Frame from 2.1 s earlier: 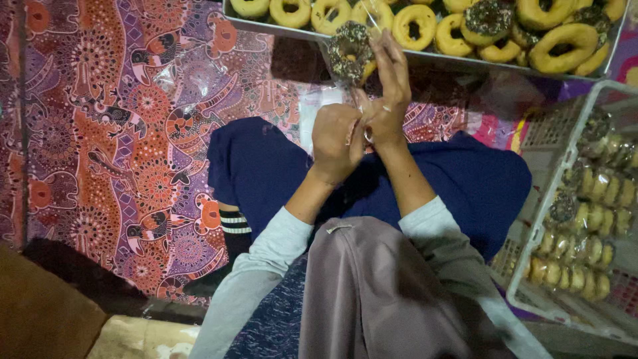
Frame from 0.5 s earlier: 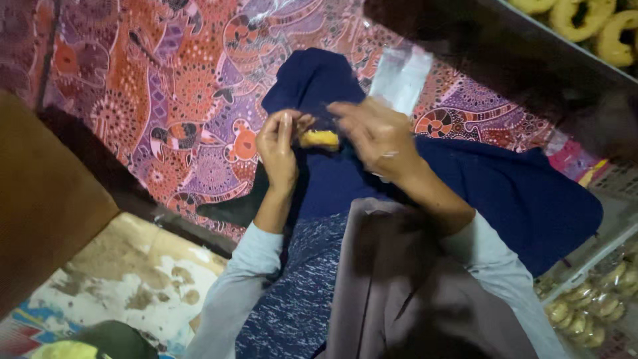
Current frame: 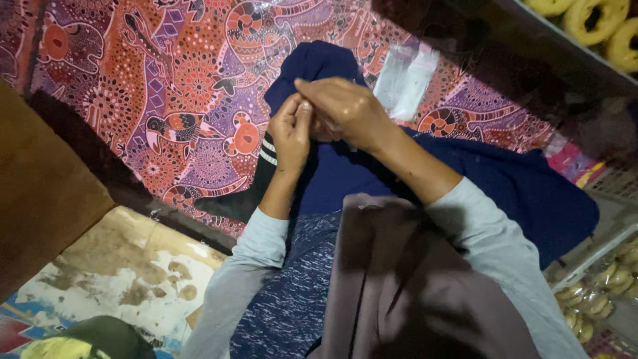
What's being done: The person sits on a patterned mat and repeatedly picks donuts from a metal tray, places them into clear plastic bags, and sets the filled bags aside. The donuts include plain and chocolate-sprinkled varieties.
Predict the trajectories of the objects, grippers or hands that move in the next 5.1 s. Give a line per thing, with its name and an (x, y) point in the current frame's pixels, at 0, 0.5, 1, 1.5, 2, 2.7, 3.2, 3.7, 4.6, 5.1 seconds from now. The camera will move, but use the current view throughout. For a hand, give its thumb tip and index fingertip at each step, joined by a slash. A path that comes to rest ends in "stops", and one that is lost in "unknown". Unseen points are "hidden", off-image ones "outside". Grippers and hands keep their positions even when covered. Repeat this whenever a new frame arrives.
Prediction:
chocolate-sprinkled donut: (338, 115) (346, 105) (331, 128) (337, 101) (481, 178) (552, 227) (592, 255) hidden hidden hidden
clear plastic bag: (321, 122) (339, 98) (329, 117) (343, 102) (486, 174) (555, 226) (594, 254) hidden hidden hidden
clear plastic bag: hidden hidden hidden hidden hidden hidden hidden hidden (408, 46) (408, 64)
left hand: (307, 104)/(314, 96) (333, 118)/(330, 103) (297, 107)/(310, 106) (319, 115)/(318, 127) (454, 208)/(470, 203) (397, 47)/(402, 32) (389, 39)/(391, 38) (398, 42)/(400, 33) (390, 58)/(395, 45) (391, 46)/(390, 42)
right hand: (315, 111)/(307, 88) (347, 138)/(352, 99) (350, 94)/(343, 94) (387, 99)/(395, 91) (490, 162)/(479, 146) (581, 253)/(592, 257) (588, 255)/(604, 252) (598, 229)/(626, 230) (429, 50)/(438, 45) (429, 59)/(439, 44)

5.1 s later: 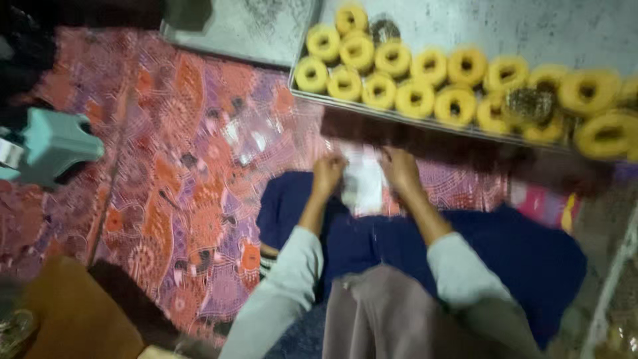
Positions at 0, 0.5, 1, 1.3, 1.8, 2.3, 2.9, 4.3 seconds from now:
yellow donut with chocolate-sprinkled top: (455, 106) (455, 106) (455, 106) (444, 90) (364, 139) (337, 163) (280, 243) (272, 209)
clear plastic bag: (361, 165) (355, 148) (380, 153) (361, 134) (360, 132) (328, 164) (274, 233) (273, 206)
left hand: (345, 157)/(344, 154) (338, 143)/(338, 139) (354, 129)/(349, 121) (323, 119)/(328, 109) (313, 123)/(337, 106) (334, 180)/(330, 169) (277, 220)/(283, 215) (261, 236)/(265, 241)
right hand: (372, 157)/(375, 145) (371, 154)/(373, 136) (379, 149)/(375, 142) (425, 96)/(462, 61) (360, 159)/(384, 127) (338, 179)/(352, 145) (292, 233)/(290, 225) (307, 209)/(308, 211)

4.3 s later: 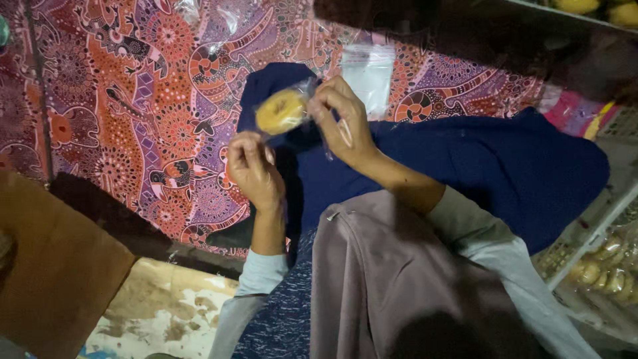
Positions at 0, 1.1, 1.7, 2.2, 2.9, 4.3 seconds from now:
yellow donut with chocolate-sprinkled top: (281, 113) (454, 99) stops
clear plastic bag: (285, 110) (451, 99) stops
yellow donut with chocolate-sprinkled top: outside outside outside outside outside (344, 108)
clear plastic bag: hidden (360, 42) (377, 49) (404, 51) (400, 40) (345, 97)
left hand: (256, 143)/(261, 150) (354, 42)/(349, 39) (374, 54)/(369, 36) (403, 56)/(404, 51) (375, 1)/outside (317, 116)/(321, 107)
right hand: (316, 115)/(316, 117) (392, 58)/(396, 40) (393, 58)/(393, 52) (424, 72)/(428, 45) (420, 33)/(423, 11) (345, 121)/(361, 85)

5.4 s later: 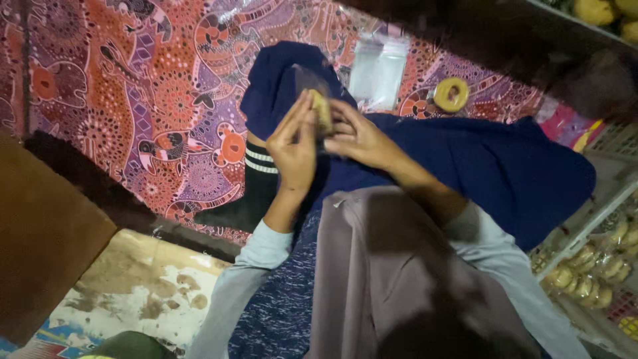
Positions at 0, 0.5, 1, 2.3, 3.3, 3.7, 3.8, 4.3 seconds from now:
yellow donut with chocolate-sprinkled top: (320, 112) (322, 126) (321, 137) (313, 123) (466, 86) (457, 87) (460, 85) (554, 213)
clear plastic bag: (315, 98) (317, 114) (326, 135) (312, 124) (456, 86) (439, 89) (444, 86) (542, 203)
left hand: (294, 116)/(289, 100) (292, 110)/(300, 107) (317, 129)/(308, 100) (293, 131)/(293, 147) (454, 86)/(441, 86) (442, 81)/(437, 67) (445, 82)/(439, 69) (506, 236)/(544, 233)
right hand: (334, 134)/(330, 106) (339, 98)/(322, 102) (333, 85)/(313, 78) (336, 107)/(334, 108) (468, 83)/(483, 71) (487, 79)/(505, 61) (491, 79)/(502, 63) (538, 223)/(551, 207)

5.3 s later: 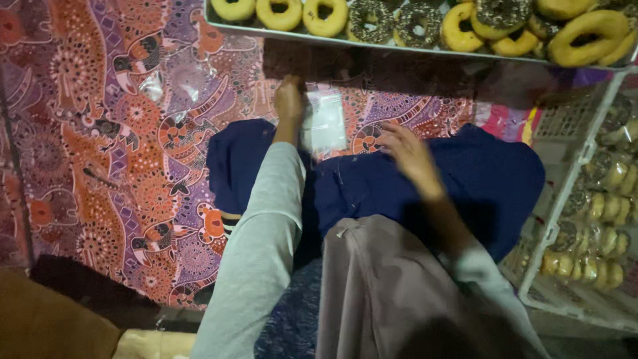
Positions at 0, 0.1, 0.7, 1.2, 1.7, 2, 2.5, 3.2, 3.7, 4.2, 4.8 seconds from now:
clear plastic bag: hidden (311, 97) (326, 99) (324, 104) (319, 103) (317, 111) (307, 120) (282, 110) (246, 68) (237, 91) (246, 80)
left hand: (299, 91)/(300, 82) (305, 94)/(306, 90) (319, 113)/(320, 112) (307, 105)/(305, 98) (327, 116)/(320, 96) (313, 120)/(306, 111) (299, 123)/(299, 117) (291, 118)/(290, 108) (218, 89)/(249, 53) (197, 85)/(193, 79) (212, 75)/(221, 74)
right hand: (392, 142)/(391, 130) (352, 111)/(346, 113) (346, 109)/(358, 75) (342, 109)/(347, 77) (340, 96)/(338, 68) (330, 109)/(326, 98) (322, 117)/(316, 110) (289, 111)/(273, 75) (247, 81)/(240, 63) (259, 13)/outside (316, 22)/outside

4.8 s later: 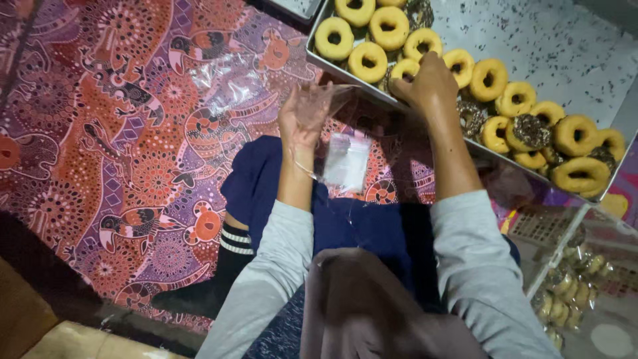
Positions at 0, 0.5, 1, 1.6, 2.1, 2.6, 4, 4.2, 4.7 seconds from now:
yellow donut with chocolate-sprinkled top: (405, 75) (405, 82) (405, 91) (349, 103) (295, 191) (285, 217) (295, 212) (334, 195) (386, 177)
clear plastic bag: (321, 102) (310, 103) (320, 107) (344, 102) (301, 183) (285, 210) (297, 209) (332, 194) (386, 175)
left hand: (294, 87)/(303, 89) (285, 90)/(299, 86) (293, 94)/(305, 92) (329, 132)/(293, 112) (274, 183)/(281, 181) (267, 195)/(271, 190) (275, 211)/(277, 221) (323, 199)/(320, 199) (341, 161)/(345, 154)
right hand: (398, 83)/(428, 65) (382, 108)/(390, 94) (396, 104)/(425, 80) (335, 122)/(365, 88) (351, 163)/(348, 151) (282, 204)/(277, 191) (307, 195)/(314, 196) (346, 180)/(348, 174) (391, 150)/(395, 141)

